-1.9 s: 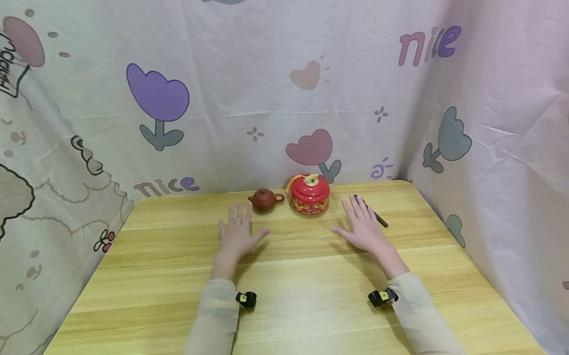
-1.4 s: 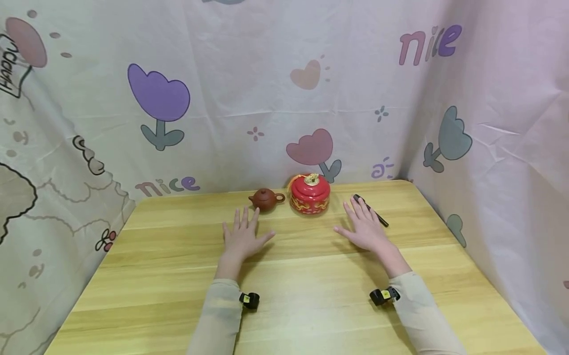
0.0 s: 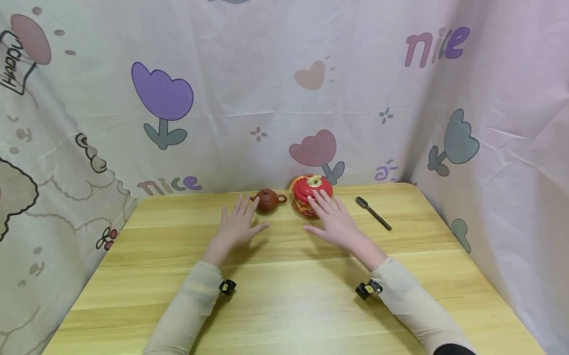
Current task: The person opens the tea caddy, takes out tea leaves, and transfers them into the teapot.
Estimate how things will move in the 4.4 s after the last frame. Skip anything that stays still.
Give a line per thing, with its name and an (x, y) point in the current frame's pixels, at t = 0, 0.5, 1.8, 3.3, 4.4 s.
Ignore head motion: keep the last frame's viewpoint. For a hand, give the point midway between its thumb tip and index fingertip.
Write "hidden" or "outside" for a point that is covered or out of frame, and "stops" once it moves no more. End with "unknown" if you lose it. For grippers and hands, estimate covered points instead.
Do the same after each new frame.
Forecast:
brown clay teapot: (267, 202) (267, 202) (265, 204) (268, 213) (282, 227)
brown clay teapot lid: (267, 194) (267, 194) (265, 195) (268, 205) (282, 218)
right hand: (301, 212) (283, 203) (264, 205) (268, 217) (283, 231)

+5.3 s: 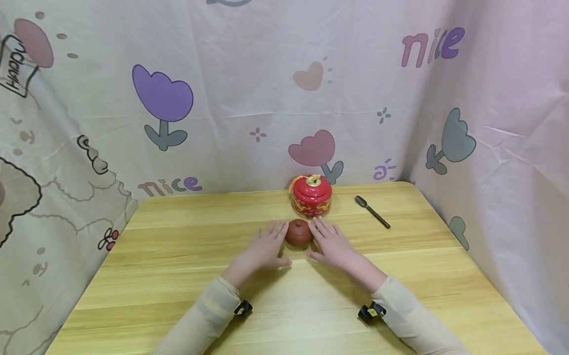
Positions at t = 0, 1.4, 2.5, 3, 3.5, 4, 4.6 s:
brown clay teapot lid: (299, 227) (306, 231) (306, 231) (306, 230) (306, 230) (314, 226) (339, 223)
right hand: (302, 239) (315, 231) (300, 230) (301, 230) (302, 229) (312, 225) (336, 222)

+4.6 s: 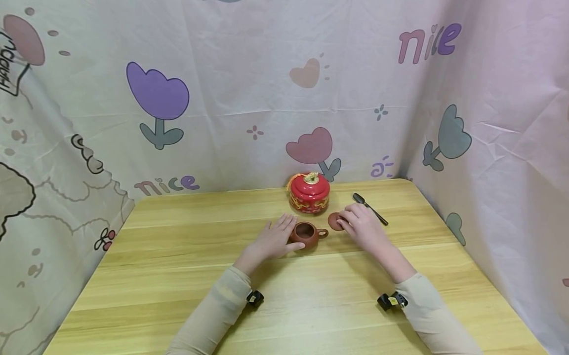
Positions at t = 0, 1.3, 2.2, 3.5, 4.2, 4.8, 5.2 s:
brown clay teapot lid: (337, 221) (344, 236) stops
right hand: (334, 220) (340, 235) (346, 230) (320, 188) (315, 185) stops

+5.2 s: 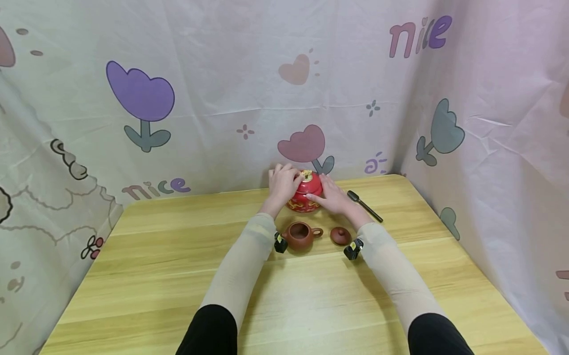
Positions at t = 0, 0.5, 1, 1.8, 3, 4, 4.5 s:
red tea caddy lid with gold tassel: (306, 180) (302, 179) (290, 179) (269, 190) (264, 206) stops
left hand: (297, 176) (291, 173) (278, 176) (256, 187) (251, 203) stops

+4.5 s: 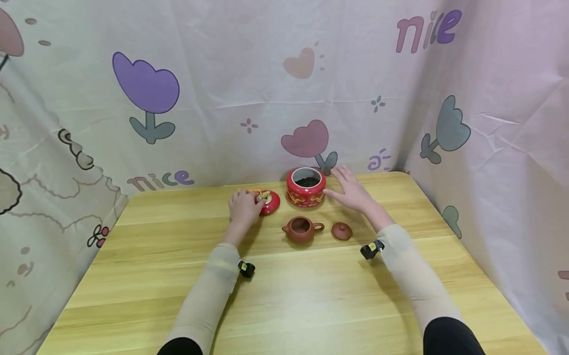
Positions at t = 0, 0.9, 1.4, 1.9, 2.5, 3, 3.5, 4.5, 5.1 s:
dark tea scoop: (367, 203) (367, 203) (367, 203) (367, 203) (367, 203) (367, 203) (367, 204) (369, 198) (366, 187)
left hand: (256, 197) (273, 203) (283, 192) (289, 184) (292, 177) unknown
right hand: (323, 179) (363, 200) (375, 209) (381, 213) (379, 216) (378, 217) (380, 215) (384, 208) (385, 196)

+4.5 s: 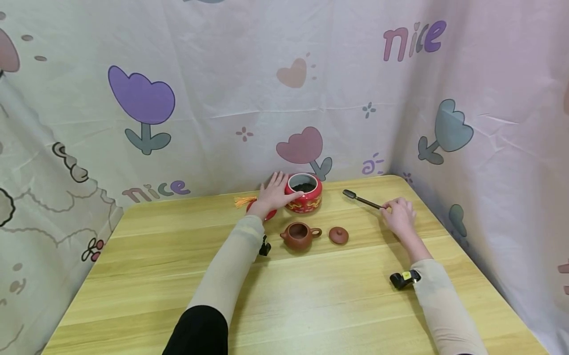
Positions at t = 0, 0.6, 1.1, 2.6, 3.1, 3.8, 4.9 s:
dark tea scoop: (364, 200) (360, 189) (352, 180) (319, 177) (317, 178) (313, 183) (317, 184)
right hand: (379, 209) (379, 198) (372, 187) (331, 177) (322, 175) (312, 183) (320, 184)

